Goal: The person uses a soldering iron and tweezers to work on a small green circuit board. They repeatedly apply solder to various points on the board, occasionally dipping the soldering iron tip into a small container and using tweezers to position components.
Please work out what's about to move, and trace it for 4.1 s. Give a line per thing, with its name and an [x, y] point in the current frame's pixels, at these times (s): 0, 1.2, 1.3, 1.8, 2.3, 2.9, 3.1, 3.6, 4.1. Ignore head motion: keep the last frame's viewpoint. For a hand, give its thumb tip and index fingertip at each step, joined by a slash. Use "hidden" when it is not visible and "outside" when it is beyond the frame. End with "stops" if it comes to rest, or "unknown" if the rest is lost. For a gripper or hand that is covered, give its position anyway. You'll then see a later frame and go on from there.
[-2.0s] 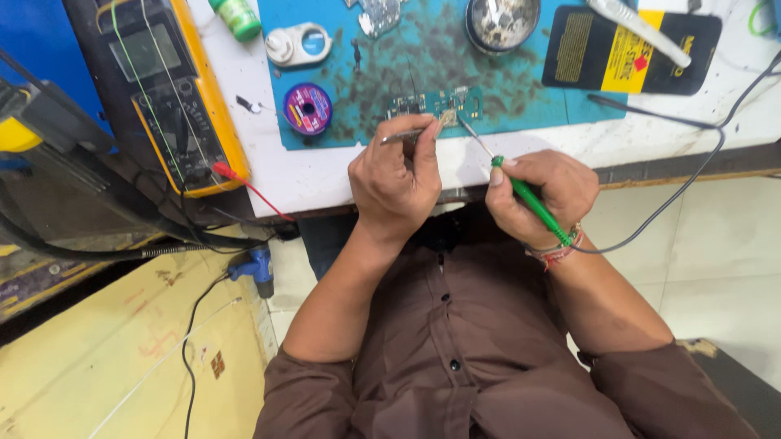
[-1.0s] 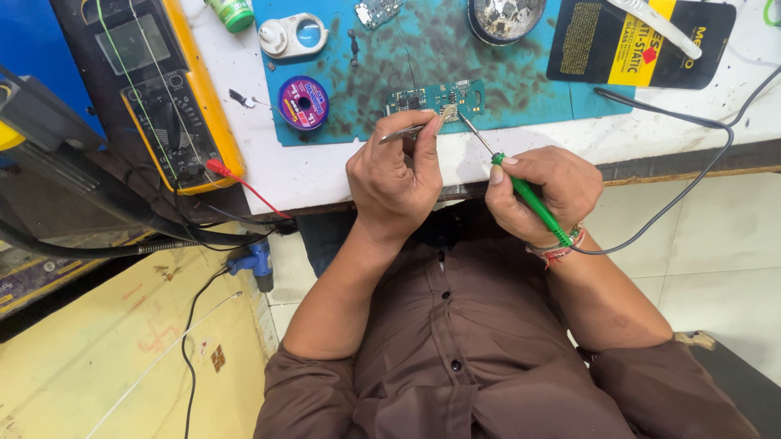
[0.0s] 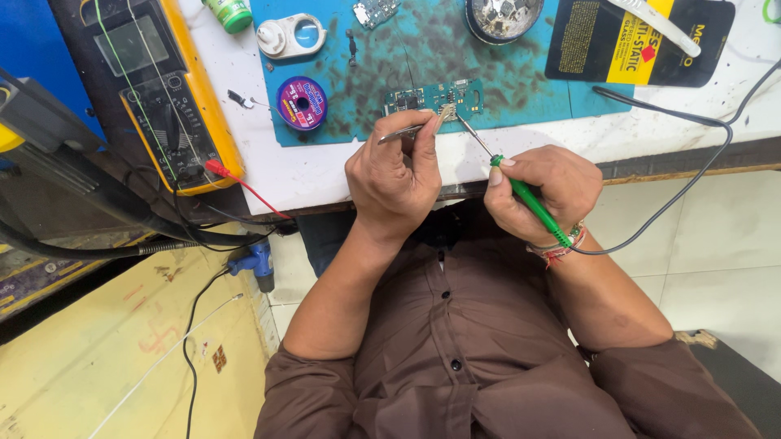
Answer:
green soldering iron: [517, 187] [522, 159] [510, 140] [499, 110] [484, 133] [539, 94] [542, 121] [605, 169] [592, 172]
metal tweezers: [406, 130] [340, 152] [349, 150] [374, 131] [381, 57] [355, 127] [354, 135] [385, 145] [385, 147]
small green circuit board: [436, 101] [436, 101] [436, 101] [439, 77] stops
left hand: [436, 121]/[423, 117] [361, 142]/[358, 126] [375, 140]/[373, 127] [391, 129]/[392, 130] [388, 57]/[405, 84] [377, 117]/[363, 84] [377, 126]/[367, 103] [412, 136]/[404, 116] [412, 136]/[402, 118]
right hand: [497, 165]/[511, 165] [490, 148]/[501, 127] [484, 144]/[493, 111] [460, 124]/[483, 77] [472, 136]/[468, 104] [521, 109]/[545, 52] [537, 129]/[546, 95] [589, 147]/[605, 146] [577, 149]/[588, 150]

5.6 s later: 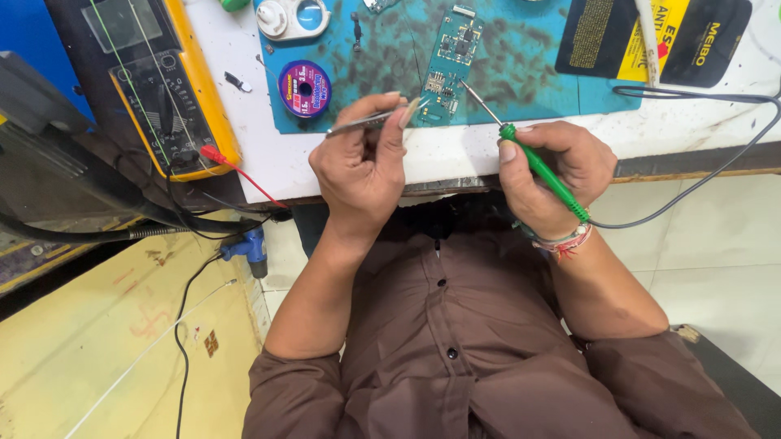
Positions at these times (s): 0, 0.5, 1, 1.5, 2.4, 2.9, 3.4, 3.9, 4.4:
green soldering iron: [530, 156] [520, 135] [522, 137] [521, 137] [532, 135] hidden hidden hidden hidden
metal tweezers: [372, 119] [371, 102] [383, 104] [385, 106] [381, 102] [371, 94] [375, 93] [373, 96] [363, 104]
left hand: [402, 112]/[392, 94] [403, 94]/[393, 81] [408, 94]/[399, 84] [409, 95]/[400, 85] [410, 93]/[401, 83] [415, 88]/[407, 77] [416, 89]/[408, 81] [415, 93]/[405, 79] [416, 101]/[407, 84]
right hand: [510, 138]/[524, 132] [497, 124]/[513, 120] [497, 124]/[513, 122] [496, 124]/[512, 122] [508, 119]/[522, 116] outside outside outside outside

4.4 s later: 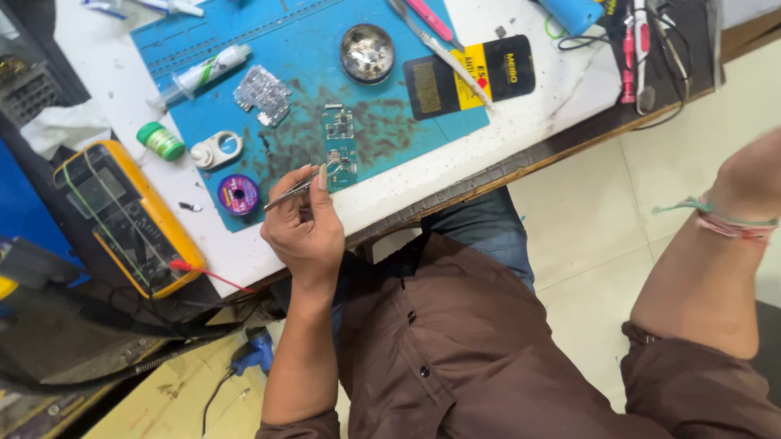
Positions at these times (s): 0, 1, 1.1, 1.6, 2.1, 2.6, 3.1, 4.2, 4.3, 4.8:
green soldering iron: hidden hidden hidden hidden hidden [484, 155] [464, 153] stops
metal tweezers: [297, 189] [268, 195] [275, 190] [255, 163] [261, 153] stops
left hand: [320, 175]/[310, 166] [277, 185]/[285, 177] [284, 180]/[277, 174] [269, 173]/[227, 162] [417, 163]/[377, 126] [403, 140]/[383, 111] stops
right hand: [688, 63]/[704, 53] [397, 149]/[414, 90] [479, 85]/[509, 33] [544, 44]/[567, 22] [594, 25]/[598, 15] [501, 167]/[499, 146] [458, 156]/[463, 145] [451, 158]/[459, 147] [450, 158]/[458, 147] [466, 158]/[471, 145]

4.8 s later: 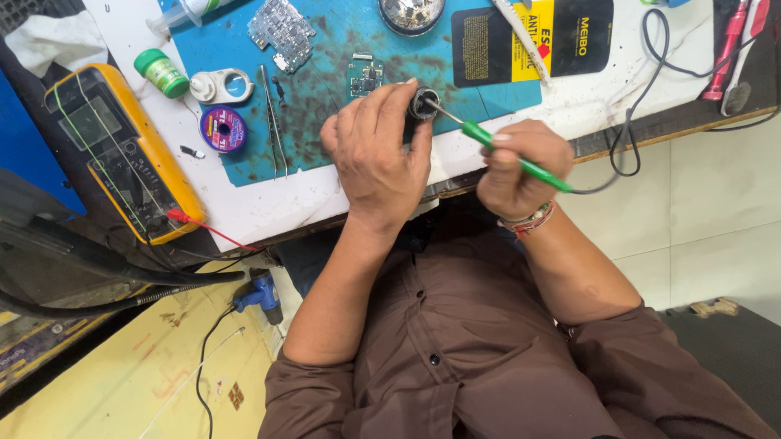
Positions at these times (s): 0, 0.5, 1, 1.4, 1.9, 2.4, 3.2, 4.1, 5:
green soldering iron: [500, 148] [584, 87] [564, 109] [501, 158] [448, 172] [452, 169] [448, 169] stops
small green circuit board: [365, 76] [365, 76] [365, 76] [365, 76] [379, 115] [390, 114] stops
small black cylindrical container: [422, 106] [377, 60] [318, 39] stops
left hand: [429, 121]/[410, 82] [395, 73]/[366, 41] [334, 106]/[298, 71] [376, 164]/[333, 138] [372, 170]/[341, 133] [369, 171]/[353, 136] stops
right hand: [502, 151]/[510, 134] [640, 95]/[600, 85] [609, 102]/[579, 116] [497, 149]/[502, 136] [433, 164]/[445, 155] [432, 159]/[446, 152] [429, 157]/[438, 152] stops

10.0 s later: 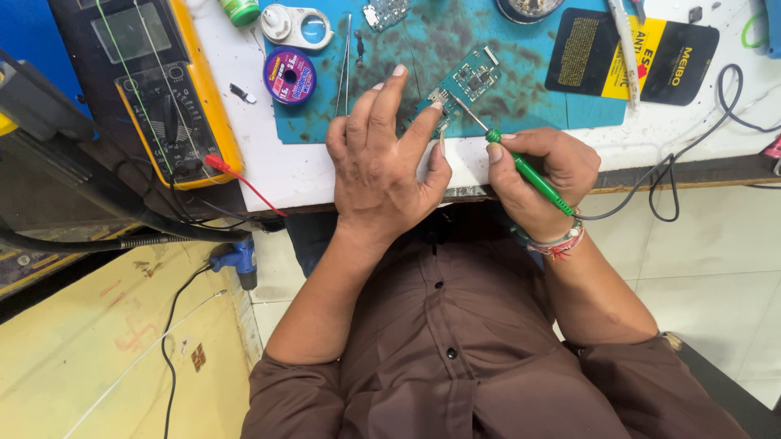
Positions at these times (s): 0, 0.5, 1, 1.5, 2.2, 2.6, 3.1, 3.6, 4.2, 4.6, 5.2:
green soldering iron: [515, 159] [540, 151] [536, 138] [512, 132] [534, 171] [528, 181] stops
small green circuit board: [459, 89] [464, 94] [477, 91] [457, 117] [464, 101] [458, 98] stops
left hand: [438, 145]/[432, 107] [442, 148]/[423, 95] [432, 175]/[432, 147] [425, 158]/[422, 129] [459, 134]/[454, 83] [459, 134]/[456, 114] stops
right hand: [494, 145]/[509, 139] [519, 143]/[527, 127] [487, 143]/[528, 102] [494, 143]/[510, 101] [521, 158]/[533, 141] [514, 162]/[526, 160] stops

